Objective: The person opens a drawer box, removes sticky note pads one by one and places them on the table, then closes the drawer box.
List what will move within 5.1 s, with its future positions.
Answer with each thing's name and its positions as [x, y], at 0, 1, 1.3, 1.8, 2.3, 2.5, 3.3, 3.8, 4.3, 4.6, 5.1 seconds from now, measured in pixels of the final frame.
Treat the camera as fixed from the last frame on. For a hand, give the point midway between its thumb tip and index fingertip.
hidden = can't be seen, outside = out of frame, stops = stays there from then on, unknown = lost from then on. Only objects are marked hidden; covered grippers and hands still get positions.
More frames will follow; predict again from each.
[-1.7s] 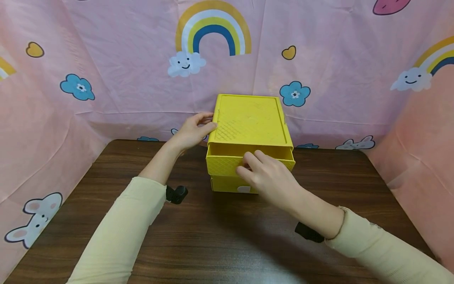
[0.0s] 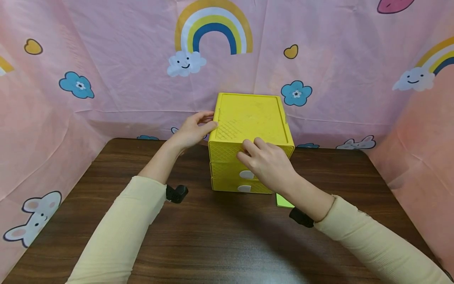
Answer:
yellow plastic drawer: [248, 171] [248, 171] [248, 171] [248, 171] [248, 171] [248, 171] [248, 172] [249, 173] [248, 176] [248, 178] [248, 183]
right hand: [240, 153] [240, 160] [240, 165] [239, 173] [240, 174] [239, 174] [242, 171] [241, 173] [242, 180] [242, 185] [240, 197]

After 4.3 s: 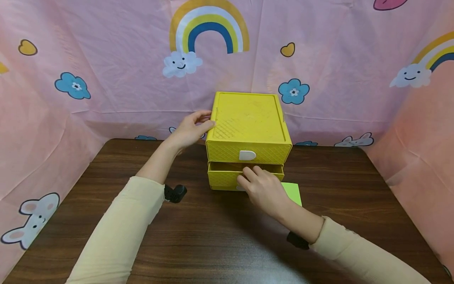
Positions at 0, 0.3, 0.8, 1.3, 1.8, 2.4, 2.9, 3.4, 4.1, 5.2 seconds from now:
yellow plastic drawer: [245, 175] [245, 177] [245, 182] [245, 187] [245, 191] [245, 194] [245, 198] [245, 199] stops
right hand: [239, 179] [239, 185] [237, 196] [239, 206] [238, 214] [236, 222] [237, 229] [236, 234] [234, 240] [235, 240]

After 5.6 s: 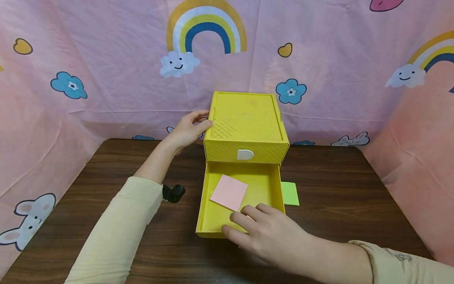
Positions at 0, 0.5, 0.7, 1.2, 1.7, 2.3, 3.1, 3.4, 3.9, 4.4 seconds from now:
right hand: [226, 228] [225, 218] [224, 209] [219, 198] [219, 190] [214, 192] [212, 196] stops

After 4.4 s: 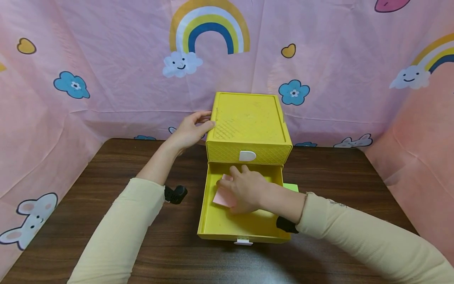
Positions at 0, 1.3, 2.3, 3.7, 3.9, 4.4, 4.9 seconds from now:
pink sticky note pad: [230, 193] [247, 195] [280, 188] [309, 196] [310, 197] stops
right hand: [216, 197] [234, 202] [264, 195] [294, 199] [296, 199] [299, 198] [301, 198]

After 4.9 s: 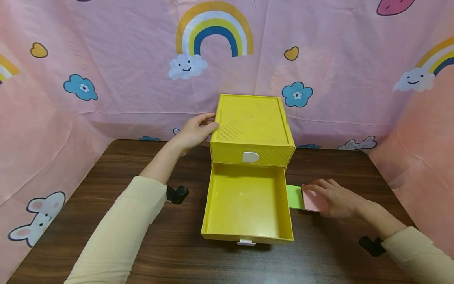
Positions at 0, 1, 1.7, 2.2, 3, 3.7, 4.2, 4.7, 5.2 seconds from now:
right hand: [304, 199] [305, 200] [304, 200] [303, 200] [301, 197] [300, 194] [298, 193] [288, 200] [267, 223]

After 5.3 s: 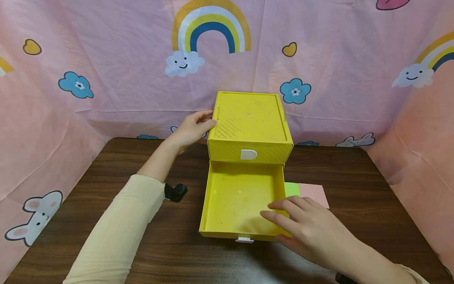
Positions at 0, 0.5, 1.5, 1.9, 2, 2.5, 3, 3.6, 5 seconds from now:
yellow plastic drawer: [245, 200] [245, 200] [245, 200] [245, 200] [245, 200] [245, 200] [247, 198] [249, 191] [247, 175]
right hand: [260, 226] [242, 239] [231, 252] [233, 243] [233, 242] [234, 241] [237, 235] [242, 216] [240, 180]

